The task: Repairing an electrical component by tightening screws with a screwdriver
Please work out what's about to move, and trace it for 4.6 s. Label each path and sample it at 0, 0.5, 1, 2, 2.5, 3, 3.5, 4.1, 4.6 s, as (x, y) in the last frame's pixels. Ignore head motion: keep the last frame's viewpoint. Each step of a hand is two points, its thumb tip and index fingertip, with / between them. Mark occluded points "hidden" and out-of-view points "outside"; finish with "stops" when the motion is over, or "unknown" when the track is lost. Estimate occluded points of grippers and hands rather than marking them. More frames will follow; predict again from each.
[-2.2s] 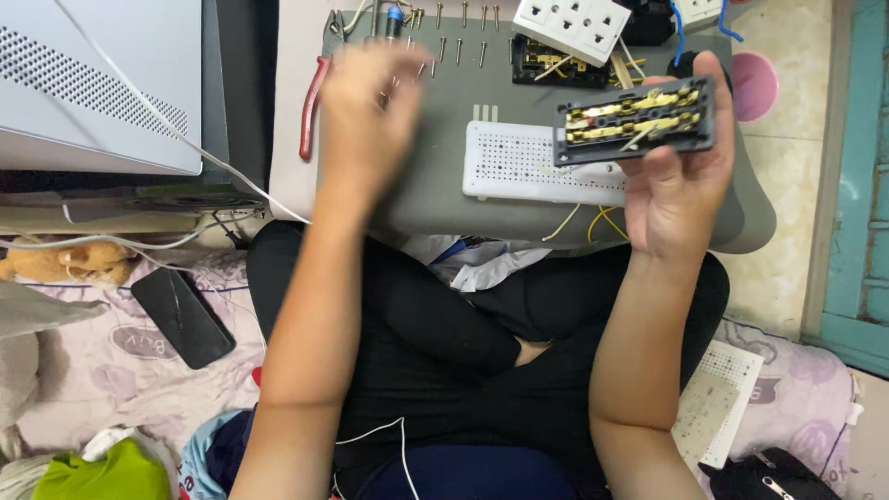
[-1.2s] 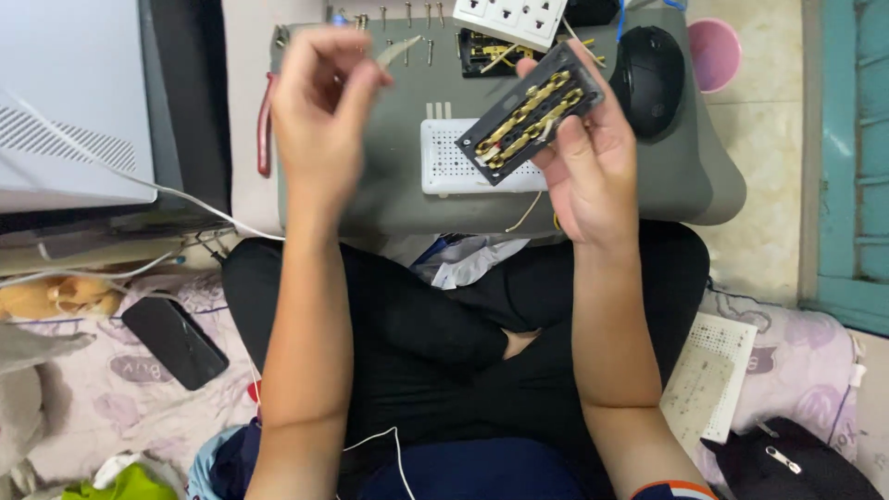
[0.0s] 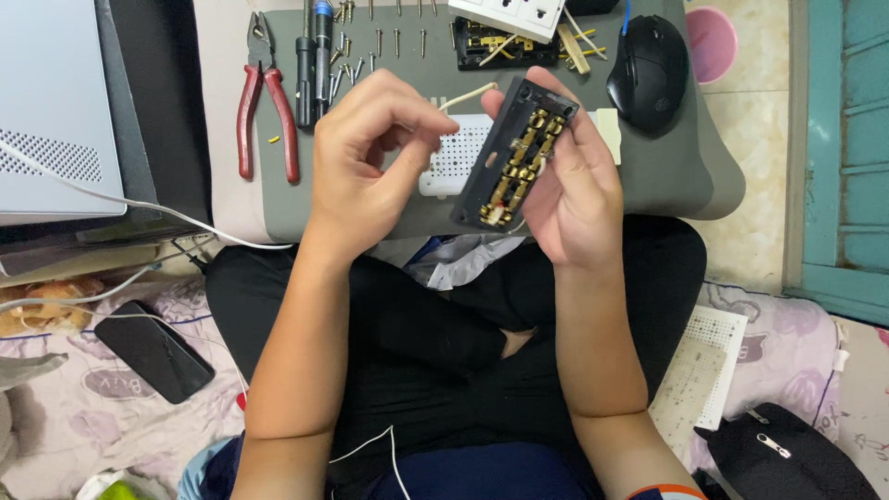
black socket base with brass contacts: (515, 154) (530, 146) (523, 157) (550, 159) (568, 152) (562, 152) (560, 150) (552, 147) (546, 152)
black-handled screwdriver: (306, 69) (306, 69) (287, 62) (270, 34) (454, 147) (453, 145) (458, 149) (450, 157) (444, 160)
short cream wire piece: (460, 99) (396, 118) stops
left hand: (437, 118)/(452, 132) (330, 118)/(351, 101) (303, 97)/(277, 91) (290, 77)/(268, 4) (438, 152)/(445, 119) (439, 152)/(444, 120) (451, 148)/(453, 125) (437, 173)/(440, 150) (434, 172)/(425, 155)
right hand: (561, 128)/(535, 77) (579, 115)/(548, 70) (574, 123)/(545, 56) (605, 115)/(552, 58) (614, 119)/(566, 58) (600, 125)/(563, 59) (589, 128)/(558, 64) (585, 129)/(547, 70) (578, 130)/(540, 76)

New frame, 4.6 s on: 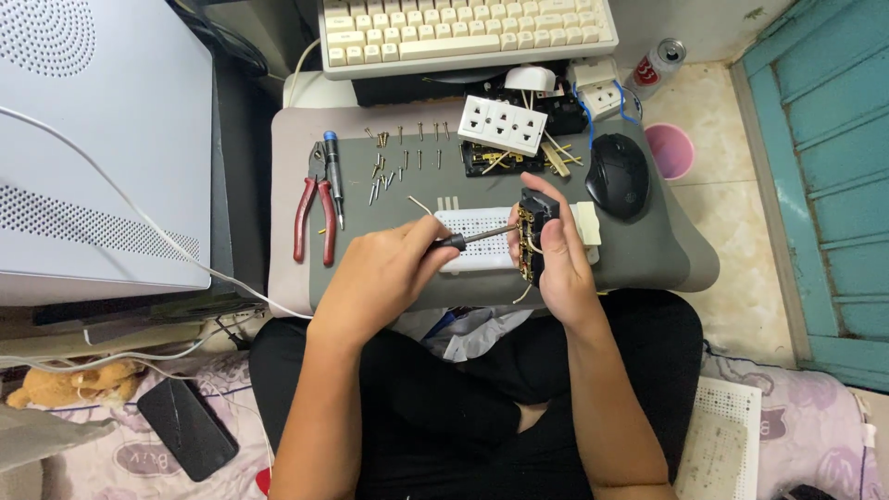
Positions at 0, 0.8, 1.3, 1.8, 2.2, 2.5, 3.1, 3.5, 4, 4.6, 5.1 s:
black socket base with brass contacts: (535, 236) (536, 235) (528, 237) (523, 237) (525, 233) (521, 235) (521, 239) (542, 230) (512, 239) (514, 243) (503, 246)
black-handled screwdriver: (456, 242) (461, 246) (454, 249) (451, 253) (452, 245) (452, 254) (448, 254) (470, 244) (451, 258) (444, 273) (442, 272)
left hand: (448, 252)/(441, 240) (459, 259)/(448, 243) (451, 267)/(439, 245) (451, 260)/(421, 278) (449, 256)/(427, 246) (450, 261)/(423, 278) (450, 263)/(424, 276) (471, 252)/(451, 251) (447, 262)/(425, 269) (444, 290)/(427, 276) (444, 279)/(427, 275)
right hand: (555, 219)/(526, 183) (557, 221)/(526, 180) (547, 226)/(516, 187) (535, 227)/(508, 188) (537, 223)/(510, 184) (534, 226)/(506, 188) (534, 230)/(502, 192) (554, 220)/(529, 181) (526, 230)/(491, 191) (530, 236)/(491, 197) (517, 240)/(479, 199)

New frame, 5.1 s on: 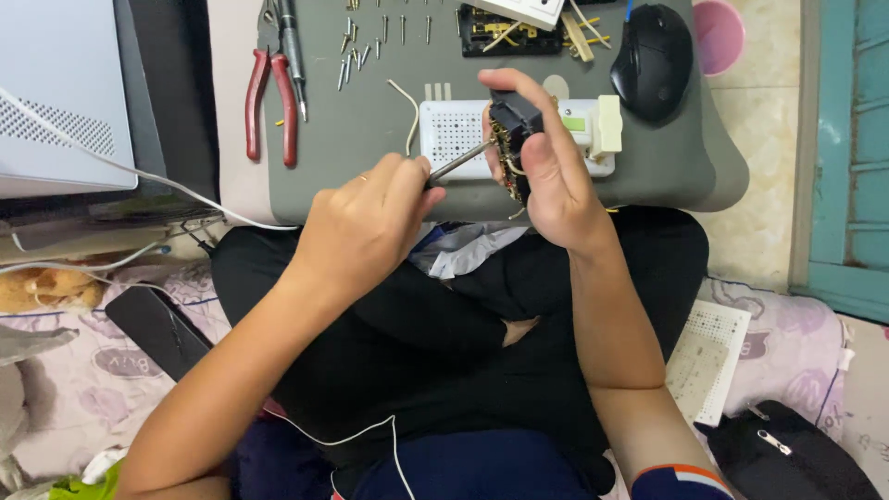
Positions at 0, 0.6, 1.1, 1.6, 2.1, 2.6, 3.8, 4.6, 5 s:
black socket base with brass contacts: (513, 144) (519, 148) (528, 142) (533, 141) (533, 147) (531, 145) (527, 148) (515, 152) (513, 147)
black-handled screwdriver: (432, 178) (439, 182) (436, 178) (439, 179) (444, 195) (442, 184) (430, 177) stops
left hand: (434, 187)/(413, 181) (443, 195)/(425, 170) (439, 199)/(414, 177) (448, 199)/(420, 177) (443, 176)/(424, 200) (447, 190)/(430, 187) (436, 185)/(428, 181) (429, 190)/(442, 185) (413, 194)/(435, 164)
right hand: (533, 135)/(485, 79) (539, 143)/(488, 90) (550, 132)/(500, 78) (559, 127)/(505, 77) (559, 138)/(504, 84) (555, 131)/(502, 80) (552, 128)/(497, 81) (539, 136)/(486, 91) (545, 133)/(491, 87)

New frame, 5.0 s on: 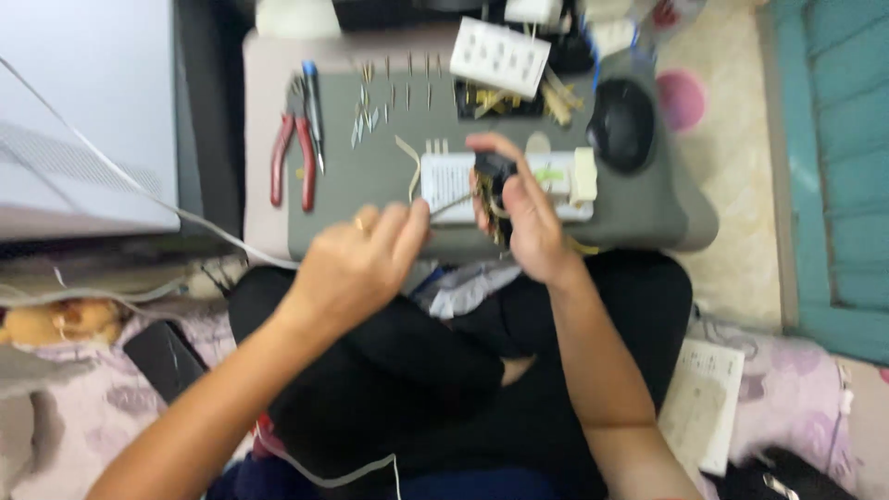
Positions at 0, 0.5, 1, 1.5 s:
left hand: (409, 232)/(428, 206) (432, 231)/(422, 221) (425, 215)/(421, 231) (425, 224)/(415, 213)

